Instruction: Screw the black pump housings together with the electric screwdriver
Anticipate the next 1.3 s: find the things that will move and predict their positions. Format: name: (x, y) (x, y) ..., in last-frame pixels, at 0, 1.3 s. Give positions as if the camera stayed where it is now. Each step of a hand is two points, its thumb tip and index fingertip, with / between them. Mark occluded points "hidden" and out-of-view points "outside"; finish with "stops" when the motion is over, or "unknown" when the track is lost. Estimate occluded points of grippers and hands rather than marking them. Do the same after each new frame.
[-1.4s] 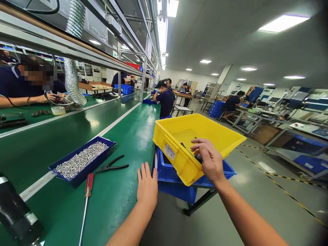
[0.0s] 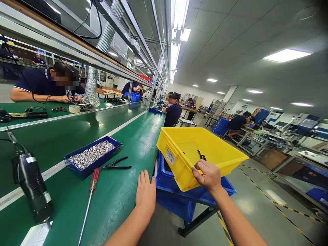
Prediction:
yellow plastic bin: (199, 154) (207, 157)
right hand: (192, 167)/(199, 173) (167, 147)/(177, 155)

